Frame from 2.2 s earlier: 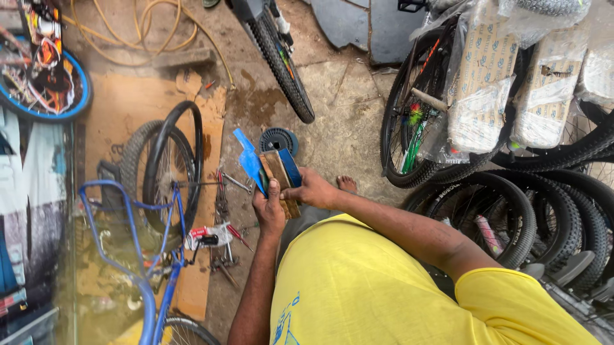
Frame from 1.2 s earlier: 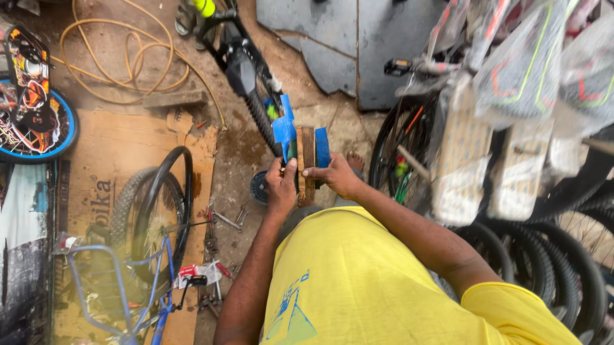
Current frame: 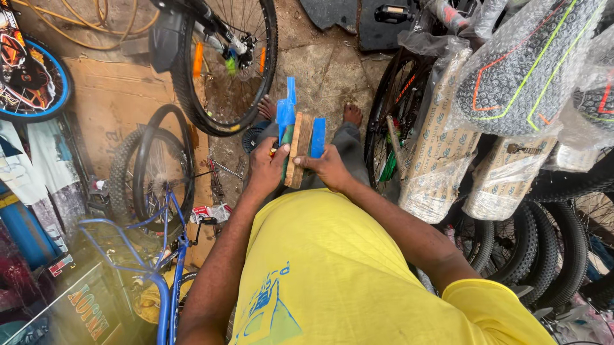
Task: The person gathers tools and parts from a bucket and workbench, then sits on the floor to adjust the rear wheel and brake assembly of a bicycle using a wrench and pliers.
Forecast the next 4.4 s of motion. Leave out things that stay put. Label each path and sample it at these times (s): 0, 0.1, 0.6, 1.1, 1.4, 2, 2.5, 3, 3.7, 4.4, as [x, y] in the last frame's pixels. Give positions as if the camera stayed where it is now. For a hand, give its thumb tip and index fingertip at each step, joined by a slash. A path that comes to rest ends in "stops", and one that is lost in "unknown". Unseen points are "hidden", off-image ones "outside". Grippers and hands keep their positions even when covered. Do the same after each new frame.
bunch of wooden and blue brushes: [298, 142] [300, 139] [304, 134] [303, 141] [306, 142] [301, 147] [301, 147] [269, 159] [236, 216] [186, 250]
left hand: [288, 145]/[283, 141] [289, 143]/[284, 139] [291, 139]/[285, 132] [291, 145]/[285, 139] [293, 146]/[287, 139] [290, 151]/[284, 151] [290, 155]/[284, 154] [260, 176]/[257, 175] [228, 222]/[229, 214] [202, 243]/[200, 233]
right hand: [297, 161]/[294, 151] [298, 159]/[295, 149] [299, 153]/[299, 144] [298, 158]/[297, 147] [300, 160]/[300, 149] [299, 165]/[297, 155] [301, 165]/[298, 155] [276, 174]/[273, 166] [241, 225]/[241, 222] [172, 280]/[180, 275]

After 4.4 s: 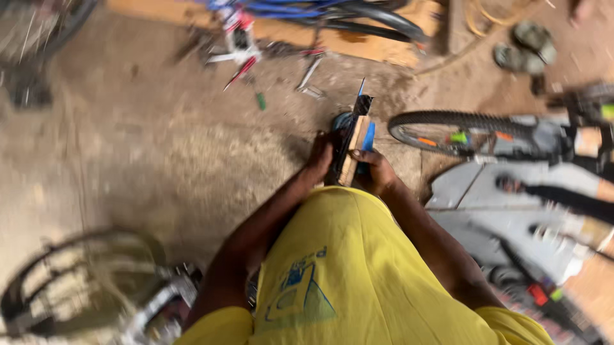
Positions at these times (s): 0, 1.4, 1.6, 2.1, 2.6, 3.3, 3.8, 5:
bunch of wooden and blue brushes: [357, 142] [281, 13] [270, 10] [257, 10] [288, 38] [295, 73] [276, 59] [266, 56]
blue bicycle: [245, 8] outside outside outside outside outside stops
left hand: [338, 139]/[347, 133] [36, 68]/[76, 57] [21, 62]/[65, 51] outside outside [3, 65]/[3, 62] [166, 85]/[166, 89] [132, 110]/[122, 96]
right hand: [354, 153]/[341, 146] [162, 22]/[163, 14] [150, 23]/[151, 14] [131, 15]/[136, 7] [188, 30]/[194, 25] [244, 63]/[253, 64] [242, 33]/[251, 17] [133, 104]/[114, 95]

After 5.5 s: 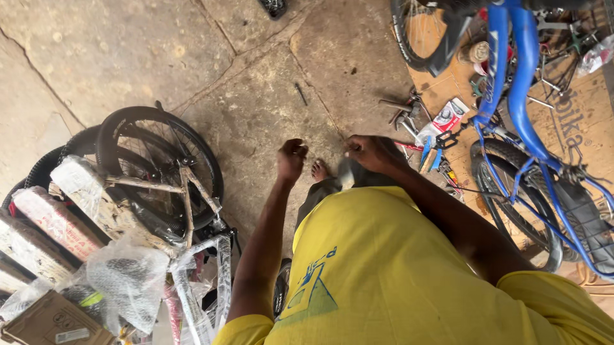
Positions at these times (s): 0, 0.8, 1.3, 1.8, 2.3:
small metal bolt fitting: [303, 147] [277, 80] [265, 49] stops
left hand: [306, 148]/[302, 142] [250, 65]/[253, 70] [263, 45]/[267, 47] [259, 45]/[262, 50] [263, 38]/[264, 44]
right hand: [348, 154]/[347, 146] [280, 71]/[281, 72] [267, 44]/[267, 47] [264, 45]/[263, 46] [268, 50]/[268, 50]

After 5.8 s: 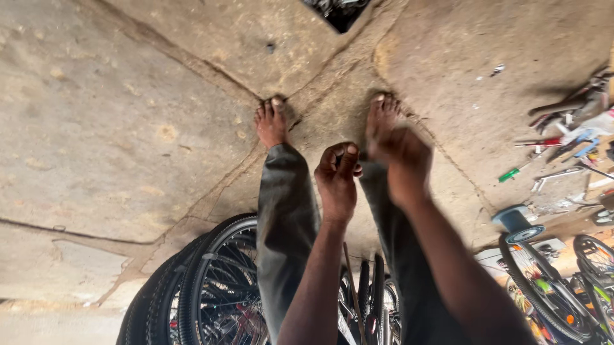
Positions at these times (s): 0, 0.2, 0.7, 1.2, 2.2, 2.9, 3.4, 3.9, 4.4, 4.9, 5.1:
small metal bolt fitting: [343, 158] [369, 163] [359, 154] [355, 150] outside outside outside outside outside outside hidden
left hand: [352, 148]/[356, 149] [370, 149]/[366, 158] [358, 152]/[358, 146] [352, 145]/[348, 156] outside outside outside outside outside unknown
right hand: [375, 144]/[382, 151] [370, 167]/[372, 158] [367, 150]/[361, 143] [362, 154]/[359, 145] outside outside outside outside outside outside unknown

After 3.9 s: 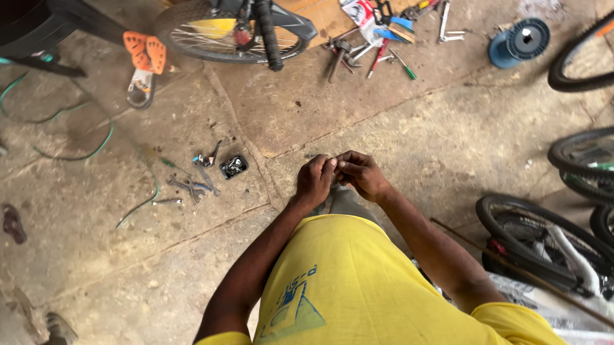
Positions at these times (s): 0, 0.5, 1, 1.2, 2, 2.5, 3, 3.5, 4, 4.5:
small metal bolt fitting: [337, 166] [319, 156] [206, 120] [173, 108] hidden hidden hidden hidden hidden hidden
left hand: [333, 160]/[329, 168] [317, 153]/[315, 152] [198, 115]/[198, 118] [165, 101]/[167, 97] outside/[140, 2] outside [185, 7]/[181, 10] [192, 26]/[191, 30] [183, 22]/[179, 24] outside
right hand: [342, 162]/[336, 163] [323, 159]/[325, 155] [218, 112]/[214, 111] [169, 104]/[167, 101] outside outside [210, 22]/[214, 23] [228, 51]/[232, 55] [221, 37]/[224, 44] [180, 6]/[183, 4]

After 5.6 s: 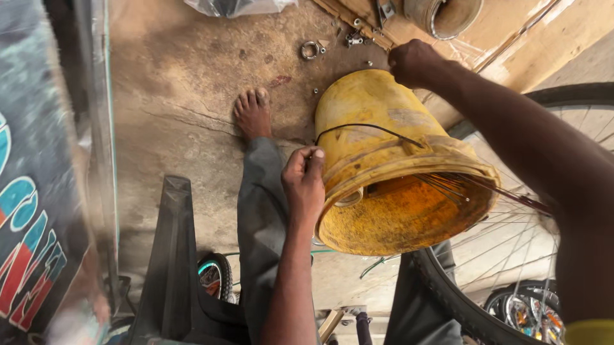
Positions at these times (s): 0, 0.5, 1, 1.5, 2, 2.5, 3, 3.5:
right hand: [393, 71]/[391, 66] [375, 66]/[370, 52] [380, 29]/[368, 19] [384, 32]/[383, 20] [369, 35]/[369, 30] outside outside outside

